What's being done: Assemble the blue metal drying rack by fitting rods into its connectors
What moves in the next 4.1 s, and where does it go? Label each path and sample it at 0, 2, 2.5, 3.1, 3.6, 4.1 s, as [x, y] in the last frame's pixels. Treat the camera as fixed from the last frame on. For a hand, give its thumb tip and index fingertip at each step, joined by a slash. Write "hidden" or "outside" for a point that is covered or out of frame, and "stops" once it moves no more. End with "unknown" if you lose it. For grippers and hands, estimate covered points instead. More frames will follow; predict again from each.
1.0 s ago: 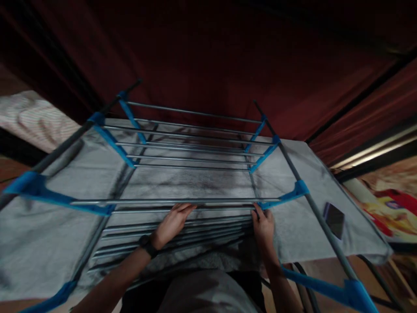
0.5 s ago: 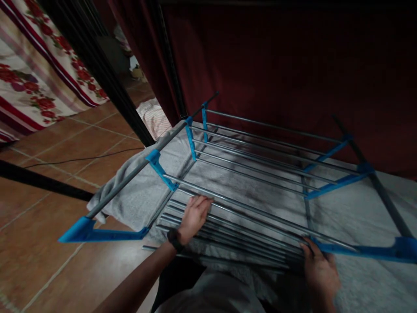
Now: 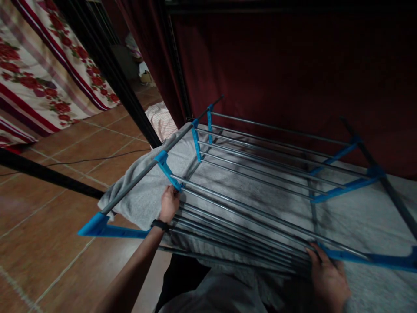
left hand: [177, 194]/[179, 194] [182, 193]/[184, 190] [181, 194]/[182, 192] [190, 190]/[183, 190] stops

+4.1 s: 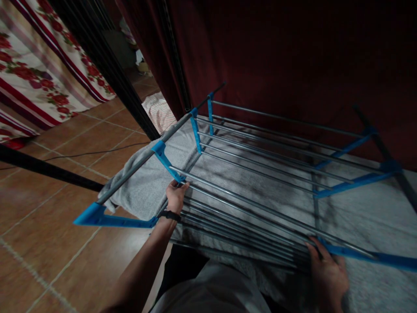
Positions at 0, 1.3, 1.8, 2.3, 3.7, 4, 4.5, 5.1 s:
silver metal rod: [237, 207] [245, 208] [245, 208] [242, 205] [237, 203] stops
silver metal rod: hidden hidden hidden hidden [218, 217] [232, 210] [238, 205] [239, 206]
right hand: [313, 247]/[314, 239] [324, 258]/[331, 246] stops

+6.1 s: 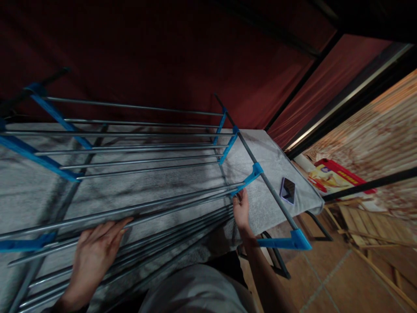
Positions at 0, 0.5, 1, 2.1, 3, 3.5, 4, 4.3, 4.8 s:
drying rack frame with blue connectors: [163, 170] [163, 170] [163, 170] [163, 170] [157, 176] [155, 175] [154, 176] [155, 176] [160, 175]
silver metal rod: [158, 215] [159, 214] [160, 214] [146, 223] [152, 216] [137, 223] [137, 220] [139, 221] [136, 223]
left hand: [124, 229]/[132, 220] [127, 230]/[135, 221] [126, 230]/[136, 217] [127, 227]/[139, 216] outside/[7, 252] outside/[12, 249] outside/[19, 245] outside/[20, 247] unknown
right hand: [234, 197]/[238, 186] [234, 197]/[238, 185] [234, 197]/[239, 186] [223, 214]/[225, 203] [200, 207]/[188, 202] [98, 238]/[80, 234] [93, 233]/[60, 234] [87, 234]/[66, 233] [83, 237]/[54, 234]

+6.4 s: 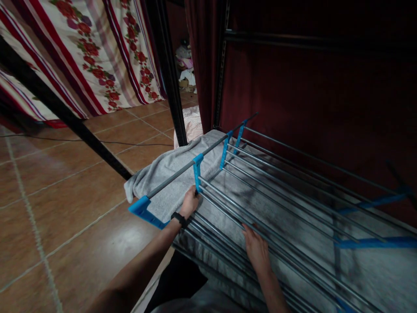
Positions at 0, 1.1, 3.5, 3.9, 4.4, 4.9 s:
drying rack frame with blue connectors: [264, 197] [270, 197] [274, 198] [268, 196] [267, 197] [273, 201]
left hand: [199, 196]/[202, 193] [225, 167]/[228, 162] [244, 138]/[238, 136] [242, 129]/[236, 138] [240, 129]/[234, 137] unknown
right hand: [247, 233]/[241, 226] [278, 168]/[277, 162] [275, 166]/[270, 159] [275, 166]/[270, 158] [274, 166]/[269, 158] [234, 208]/[222, 197]

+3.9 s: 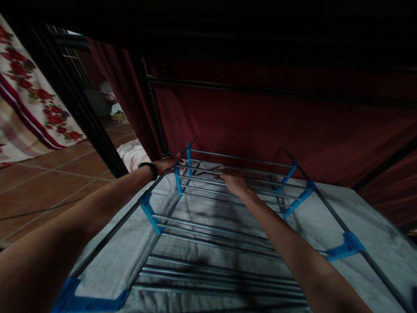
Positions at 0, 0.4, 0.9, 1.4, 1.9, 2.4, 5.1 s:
drying rack frame with blue connectors: [225, 205] [225, 206] [230, 208] [230, 208] [228, 208] [229, 210] [236, 206]
right hand: [222, 177]/[217, 172] [221, 177]/[217, 172] [194, 233]/[179, 229] [221, 254]/[213, 242] [220, 248]/[216, 243] [220, 247]/[216, 244] [301, 278]/[291, 264]

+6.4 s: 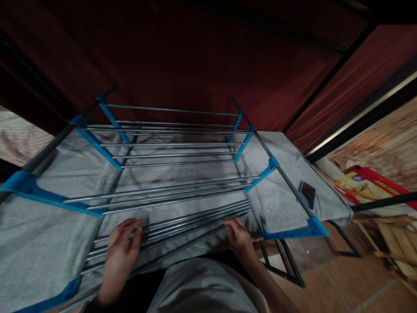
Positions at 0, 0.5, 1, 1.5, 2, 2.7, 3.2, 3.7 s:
dark gray metal rod: [185, 245] [188, 242] [190, 228] [191, 199] [184, 183] [172, 183] [157, 191] [159, 188]
left hand: [139, 229]/[139, 221] [180, 251]/[185, 244] [178, 240]/[190, 230] [189, 209]/[196, 198] [186, 189]/[193, 180] [188, 182]/[194, 176] [191, 186]/[193, 181] [5, 186]/[20, 157]
right hand: [231, 227]/[223, 226] [221, 231]/[218, 229] [231, 204]/[223, 198] [238, 185]/[230, 178] [260, 187]/[265, 181] [263, 182]/[270, 170] [215, 186]/[212, 172] [217, 180]/[208, 171]

